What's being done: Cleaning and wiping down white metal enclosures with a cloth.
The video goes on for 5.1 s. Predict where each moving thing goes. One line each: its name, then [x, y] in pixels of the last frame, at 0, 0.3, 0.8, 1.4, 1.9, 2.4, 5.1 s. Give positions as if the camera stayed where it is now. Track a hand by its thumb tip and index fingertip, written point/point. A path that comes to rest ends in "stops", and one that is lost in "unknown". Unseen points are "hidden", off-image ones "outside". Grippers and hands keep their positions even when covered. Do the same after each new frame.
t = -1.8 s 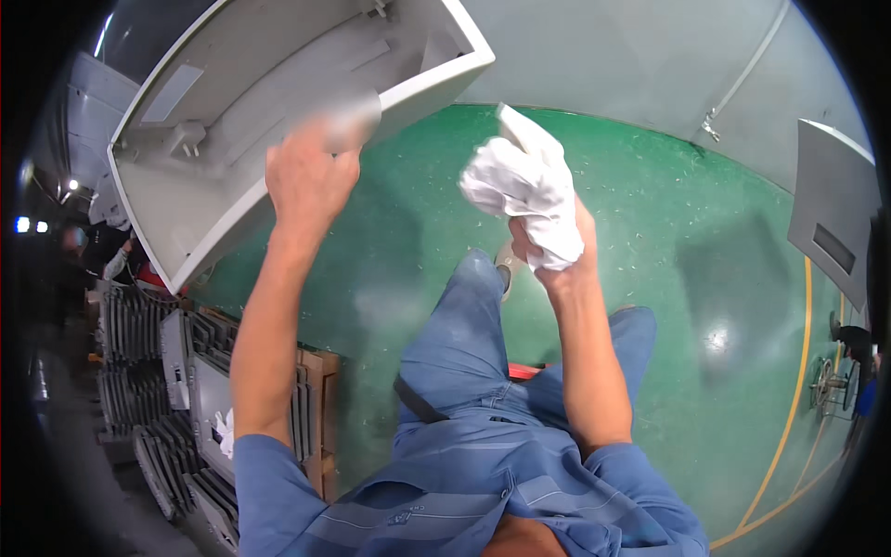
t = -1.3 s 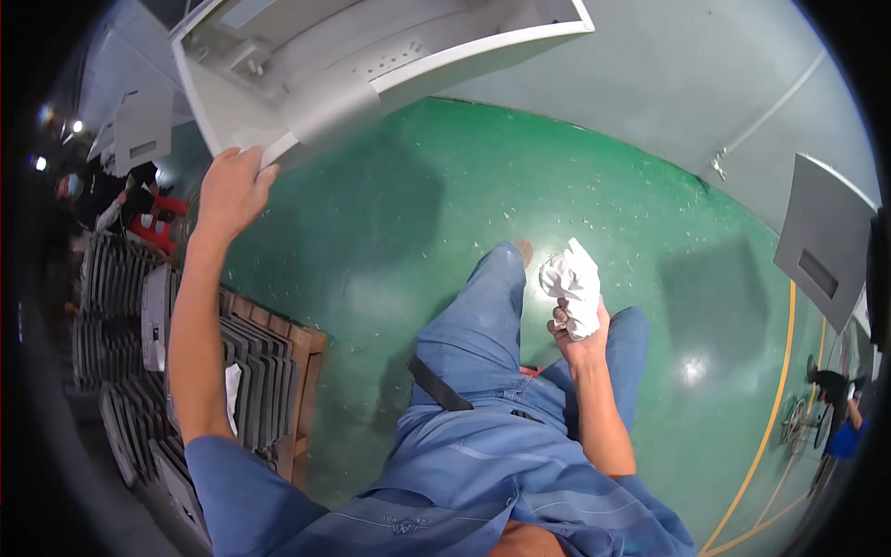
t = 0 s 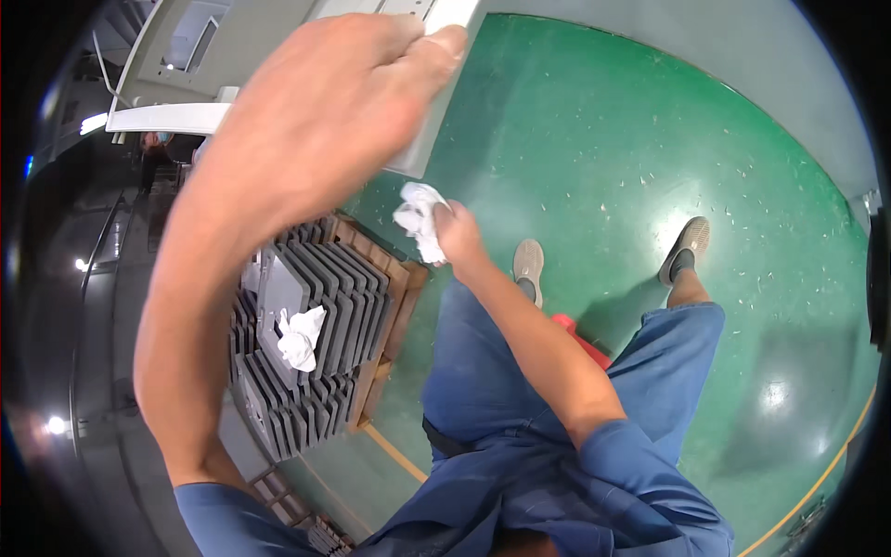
white wiping cloth: [420, 220] [456, 266] [306, 194] [256, 211] [244, 198] [339, 174] [604, 336]
white metal enclosure: [285, 70] [265, 97] [255, 137] [258, 125] [289, 96] [293, 134] [283, 40]
left hand: [448, 46]/[401, 68] [235, 138]/[219, 141] [225, 156]/[213, 164] [212, 130]/[214, 146] [220, 86]/[239, 80] [212, 105]/[219, 95] [265, 83]/[267, 58]
right hand: [433, 214]/[429, 215] [474, 253]/[464, 246] [339, 226]/[309, 217] [305, 251]/[249, 242] [285, 234]/[238, 221] [345, 206]/[340, 190] [604, 359]/[619, 307]

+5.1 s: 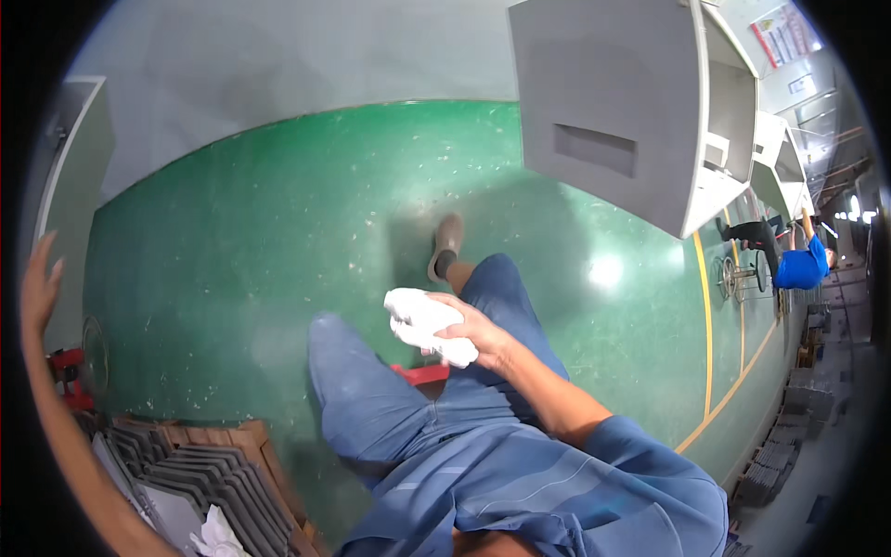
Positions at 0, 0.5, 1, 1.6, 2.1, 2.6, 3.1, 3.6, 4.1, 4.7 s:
white wiping cloth: [426, 324] [456, 358] [533, 344] [642, 264] [715, 278] [524, 223] [614, 227] [537, 225] [485, 257] [539, 256]
white metal enclosure: [633, 109] [633, 109] [638, 117] [654, 211] [594, 153] [548, 131] [558, 137] [569, 92] [573, 109] [554, 78]
left hand: [64, 249]/[61, 219] [636, 110]/[677, 76] [625, 126]/[618, 72] [776, 257]/[766, 218] [749, 200]/[734, 153] [730, 159]/[702, 107] [732, 152]/[702, 103] [670, 74]/[649, 43] [655, 75]/[616, 17] [648, 13]/outside
right hand: [439, 336]/[420, 299] [471, 368]/[444, 338] [541, 359]/[512, 337] [613, 282]/[643, 260] [700, 299]/[725, 270] [520, 272]/[540, 241] [596, 257]/[621, 237] [531, 244]/[540, 224] [491, 261]/[493, 249] [546, 262]/[533, 244]

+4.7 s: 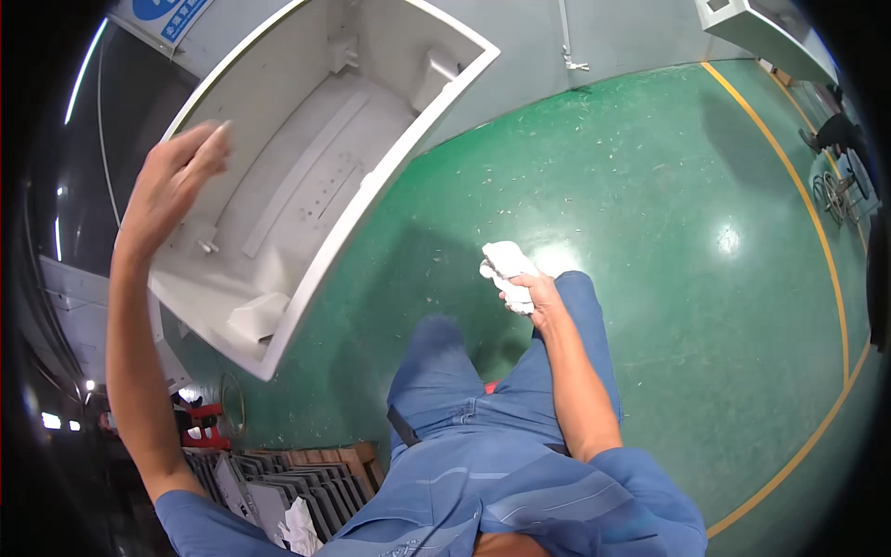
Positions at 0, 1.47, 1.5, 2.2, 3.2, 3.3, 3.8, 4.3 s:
white wiping cloth: [510, 273] [405, 298] [409, 283] [251, 390] [354, 271] [222, 293] [372, 223] [380, 283]
white metal enclosure: [306, 174] [326, 246] [327, 236] [254, 295] [243, 320] [246, 313] [249, 276] [241, 278]
left hand: [231, 136]/[221, 158] [279, 364]/[297, 329] [280, 359]/[299, 326] [248, 407]/[276, 387] [243, 430]/[269, 410] [241, 423]/[266, 400] [242, 388]/[253, 370] [226, 376]/[230, 357]
right hand: [514, 278]/[506, 261] [432, 318]/[440, 292] [430, 304]/[435, 278] [289, 393]/[282, 355] [357, 276]/[358, 259] [249, 318]/[243, 282] [375, 210]/[376, 198] [378, 269]/[383, 265]

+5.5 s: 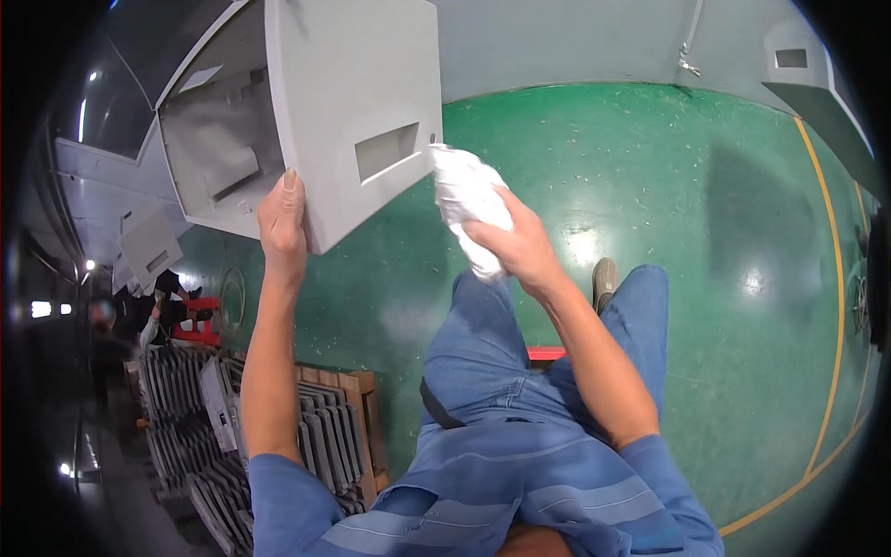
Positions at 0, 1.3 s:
white wiping cloth: [471, 206] [605, 255]
white metal enclosure: [306, 118] [285, 112]
left hand: [284, 176]/[300, 198] [269, 143]/[269, 145]
right hand: [471, 223]/[469, 187] [631, 255]/[609, 240]

